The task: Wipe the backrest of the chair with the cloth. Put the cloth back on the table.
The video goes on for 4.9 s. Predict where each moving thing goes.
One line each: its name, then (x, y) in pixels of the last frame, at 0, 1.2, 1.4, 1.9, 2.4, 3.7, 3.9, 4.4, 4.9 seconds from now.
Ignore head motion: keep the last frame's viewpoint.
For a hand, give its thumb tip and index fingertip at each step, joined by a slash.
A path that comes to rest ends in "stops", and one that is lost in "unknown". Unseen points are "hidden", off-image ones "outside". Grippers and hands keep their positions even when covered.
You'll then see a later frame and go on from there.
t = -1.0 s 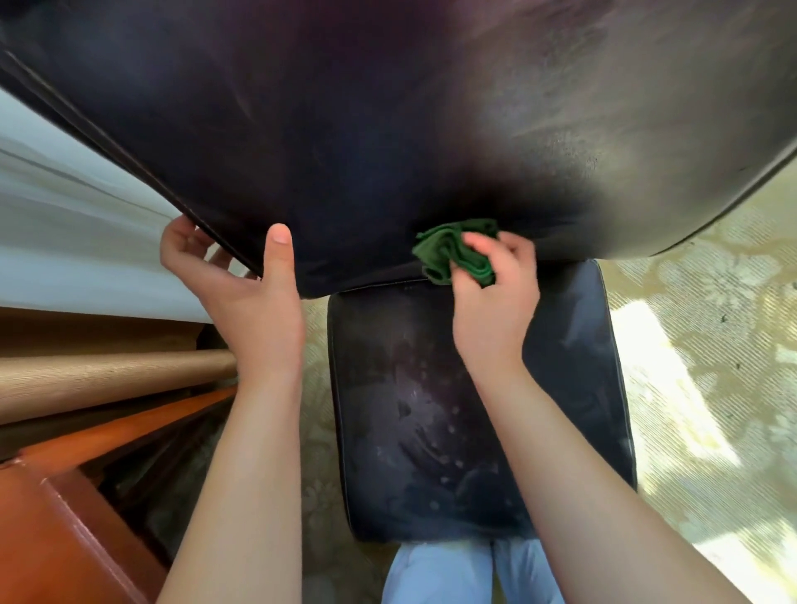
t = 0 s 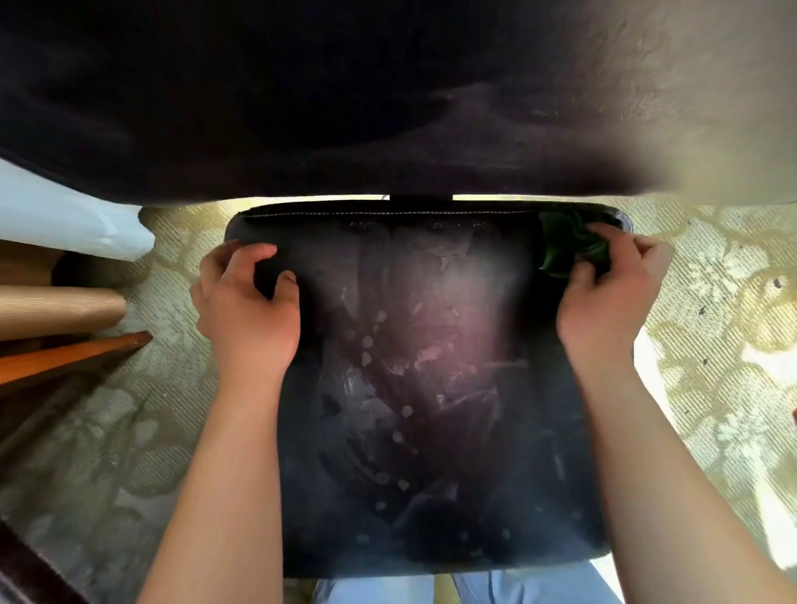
green cloth: (572, 243) (342, 224) (287, 242) (284, 269) outside hidden hidden hidden outside
left hand: (286, 273)/(274, 249) (261, 308)/(253, 255) (252, 315)/(238, 260) (245, 317)/(226, 263) (23, 554)/outside unknown
right hand: (587, 266)/(589, 226) (356, 242)/(347, 213) (306, 261)/(292, 231) (304, 280)/(272, 247) outside unknown

